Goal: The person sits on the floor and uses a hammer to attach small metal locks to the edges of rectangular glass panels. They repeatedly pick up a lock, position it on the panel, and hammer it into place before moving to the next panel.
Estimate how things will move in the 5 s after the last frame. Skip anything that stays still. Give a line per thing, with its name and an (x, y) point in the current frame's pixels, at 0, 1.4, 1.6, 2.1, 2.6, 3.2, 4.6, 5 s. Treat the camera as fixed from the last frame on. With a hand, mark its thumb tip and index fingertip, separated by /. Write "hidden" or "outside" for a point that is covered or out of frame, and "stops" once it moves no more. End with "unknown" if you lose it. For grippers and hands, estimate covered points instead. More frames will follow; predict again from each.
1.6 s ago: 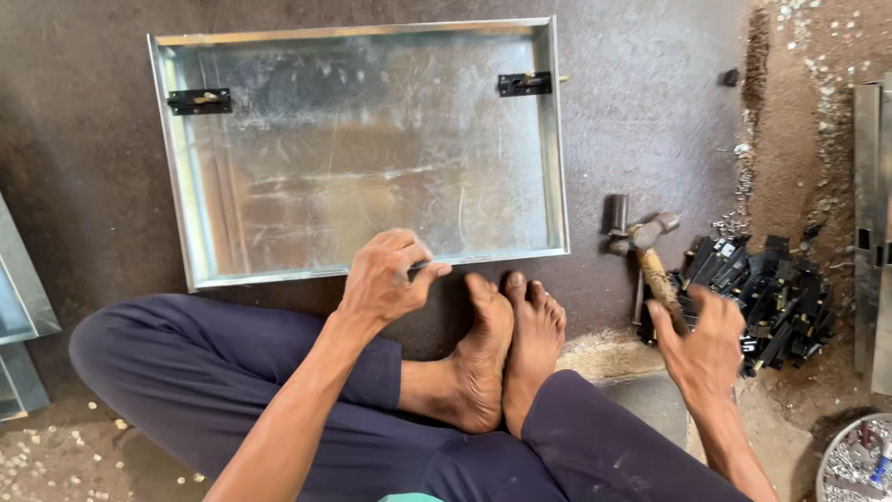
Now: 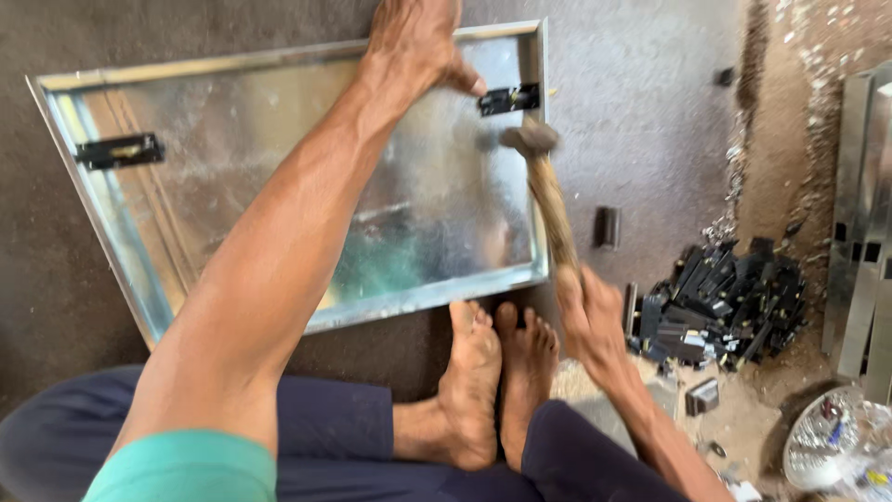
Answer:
ball-peen hammer with wooden handle: (551, 209) (875, 308) (586, 196) (810, 182) (876, 255) (673, 287) hidden hidden
shiny rectangular metal panel with two latches: (307, 188) (307, 188) (307, 188) (307, 188) (307, 188) (302, 204) outside outside
left hand: (467, 78)/(457, 10) (494, 108)/(509, 90) (496, 98)/(515, 85) (489, 89)/outside (494, 94)/(449, 5) (526, 98)/(472, 69) outside outside
right hand: (572, 269)/(568, 293) (800, 322)/(736, 306) (597, 261)/(595, 291) (682, 276)/(634, 283) (655, 231)/(626, 240) (671, 338)/(675, 354) (421, 226)/(415, 212) (406, 268)/(400, 260)

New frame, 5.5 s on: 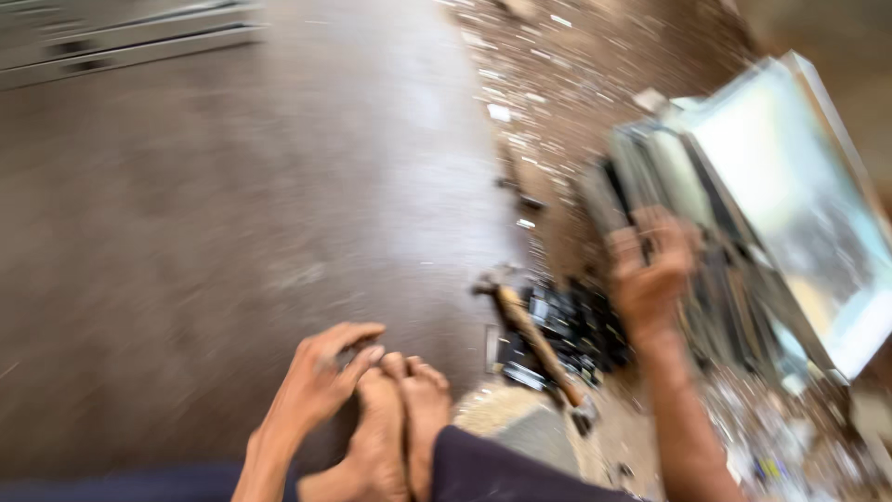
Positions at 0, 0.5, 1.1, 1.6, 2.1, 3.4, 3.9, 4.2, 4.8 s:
ball-peen hammer with wooden handle: (537, 342) (537, 342) (537, 342) (535, 325) (362, 247) (515, 353) (519, 403) stops
shiny rectangular metal panel: (794, 209) (822, 214) (291, 230) (294, 238) (276, 252) (288, 263) (278, 269) stops
black sliding latch: hidden hidden hidden hidden hidden hidden (579, 368) (429, 343) (344, 324)
small steel nail: hidden hidden hidden hidden hidden (372, 341) (393, 333) (407, 328) hidden
left hand: (377, 354)/(377, 332) (410, 323)/(411, 310) (224, 335)/(271, 337) (132, 222)/(129, 228) (124, 252)/(90, 245) (392, 341)/(376, 345) (434, 366)/(423, 367) (431, 330)/(430, 311) (350, 335)/(337, 309)
right hand: (622, 234)/(639, 224) (401, 400)/(404, 369) (419, 310)/(408, 287) (533, 338)/(553, 325) (428, 248)/(393, 232) (524, 393)/(524, 378) (571, 363)/(571, 358) (562, 304)/(567, 301) (555, 290)/(562, 294)

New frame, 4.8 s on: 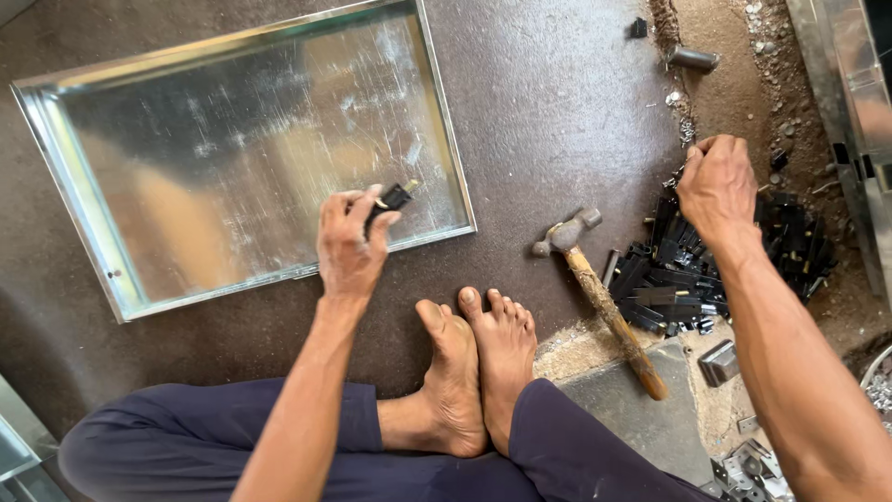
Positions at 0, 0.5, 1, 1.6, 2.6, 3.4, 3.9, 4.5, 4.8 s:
ball-peen hammer with wooden handle: (602, 303) (602, 303) (602, 303) (602, 303) (536, 204) (706, 222) (667, 237) (677, 252) (613, 260)
black sliding latch: (390, 202) (425, 193) (425, 158) (437, 132) (442, 165) (426, 192) stops
thin steel rod punch: (610, 268) (610, 268) (610, 268) (610, 268) (610, 268) (610, 268) (610, 268) (596, 279) (425, 142)
small steel nail: hidden hidden (388, 197) hidden hidden hidden hidden hidden (401, 159)
left hand: (399, 214)/(381, 185) (415, 205)/(419, 181) (430, 191)/(425, 172) (446, 167)/(442, 153) (452, 173)/(443, 175) (572, 283)/(583, 280) (567, 276)/(588, 271) (567, 273)/(588, 264) (440, 152)/(442, 146)
right hand: (693, 151)/(704, 157) (655, 156)/(656, 157) (477, 167)/(473, 143) (473, 168)/(483, 159) (539, 255)/(549, 271) (673, 282)/(650, 299) (650, 300)/(632, 317) (658, 303)/(642, 321) (613, 319)/(606, 335)

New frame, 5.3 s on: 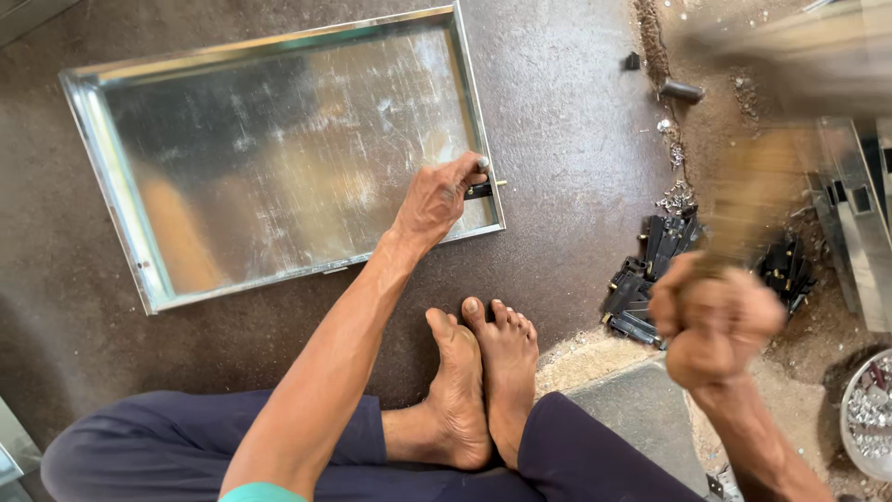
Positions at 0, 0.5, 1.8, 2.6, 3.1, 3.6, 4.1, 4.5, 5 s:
ball-peen hammer with wooden handle: (746, 202) (560, 232) (571, 272) (879, 260) (621, 334) (644, 356) stops
black sliding latch: (477, 190) (477, 190) (477, 190) (477, 190) (477, 190) (500, 179) (484, 178) (484, 178) (506, 77)
thick cylindrical steel punch: (682, 91) (682, 91) (485, 164) (475, 163) (507, 213) (582, 224) stops
thin steel rod punch: (479, 166) hidden (570, 188) stops
small steel nail: (449, 191) hidden hidden hidden hidden (415, 211) hidden hidden hidden
left hand: (475, 174)/(477, 162) (480, 176)/(498, 160) (478, 172)/(487, 147) (467, 165)/(481, 153) (483, 205)/(481, 168) (460, 205)/(458, 185) (455, 224)/(441, 201) (451, 238)/(428, 230) (449, 132)/(417, 133)
right hand: (696, 285)/(660, 291) (589, 284)/(607, 305) (586, 314)/(589, 335) (753, 295)/(690, 285) (637, 371)/(654, 367) (671, 157)/(681, 150) (700, 190)/(709, 193) (685, 204)/(710, 181) (490, 194)/(482, 182)

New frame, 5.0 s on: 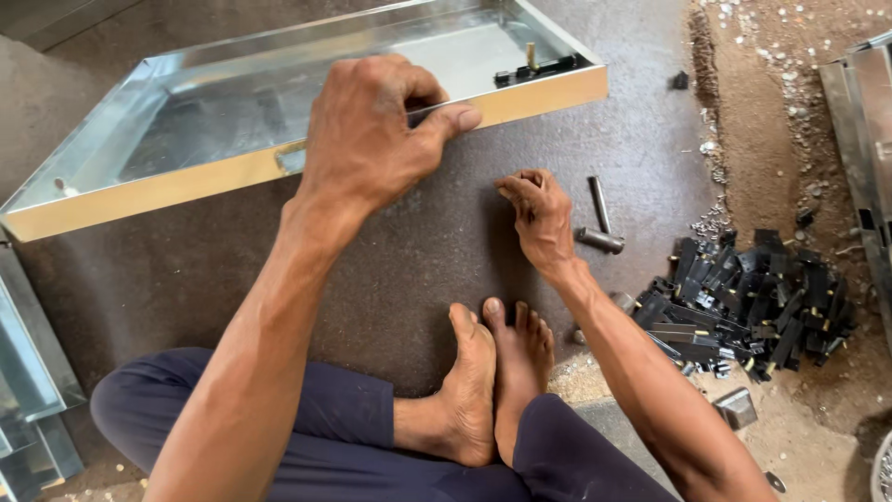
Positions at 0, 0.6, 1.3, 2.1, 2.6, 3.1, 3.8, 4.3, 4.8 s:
ball-peen hammer with wooden handle: (622, 307) (616, 346) (588, 281) (588, 281) (623, 337) (581, 320) (581, 320) (637, 348) (554, 222)
shiny rectangular metal panel: (307, 119) (317, 122) (330, 136) (316, 131) (326, 133) (347, 146) (327, 136) (323, 132) (308, 125)
black sliding latch: (537, 70) (503, 144) (518, 126) (528, 99) (520, 127) (530, 131) (526, 112) (502, 135) (500, 136)
left hand: (473, 118)/(442, 115) (473, 222)/(455, 211) (490, 198)/(463, 188) (469, 188)/(445, 177) (480, 206)/(461, 200) (484, 214)/(465, 202) (475, 195)/(453, 182) (467, 211)/(455, 200) (467, 214)/(457, 203)
right hand: (510, 189)/(503, 175) (599, 336)/(617, 314) (512, 191)/(520, 183) (505, 177)/(511, 165) (614, 326)/(621, 311) (528, 207)/(532, 195) (508, 214)/(535, 176) (635, 369)/(659, 366) (566, 286)/(564, 299)

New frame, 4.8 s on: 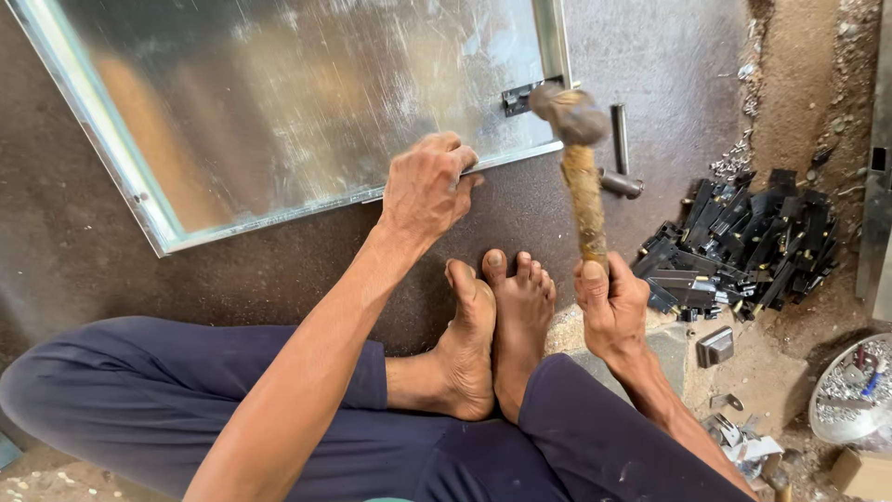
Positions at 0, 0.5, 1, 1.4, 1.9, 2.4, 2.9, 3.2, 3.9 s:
ball-peen hammer with wooden handle: (585, 202) (591, 199) (583, 203) (584, 191) (653, 182) (725, 175) (859, 316) (590, 232) (595, 233)
shiny rectangular metal panel: (307, 84) (311, 71) (301, 64) (301, 64) (301, 64) (301, 64) (301, 64) (301, 64) outside
black sliding latch: (527, 98) (527, 98) (527, 98) (527, 98) (527, 98) (527, 98) (527, 98) (527, 98) (628, 32)
left hand: (478, 183)/(466, 171) (479, 182)/(473, 166) (492, 142)/(470, 143) (512, 80)/(500, 68) (487, 73)/(488, 77) (498, 85)/(492, 84) (491, 90)/(492, 94) (505, 101)/(498, 85) (509, 133)/(474, 97)
right hand: (586, 267)/(579, 278) (597, 266)/(587, 294) (591, 264)/(584, 289) (596, 257)/(586, 282) (634, 274)/(606, 282) (642, 281)/(625, 283) (692, 308)/(653, 297) (590, 301)/(579, 313) (542, 226)/(565, 197)

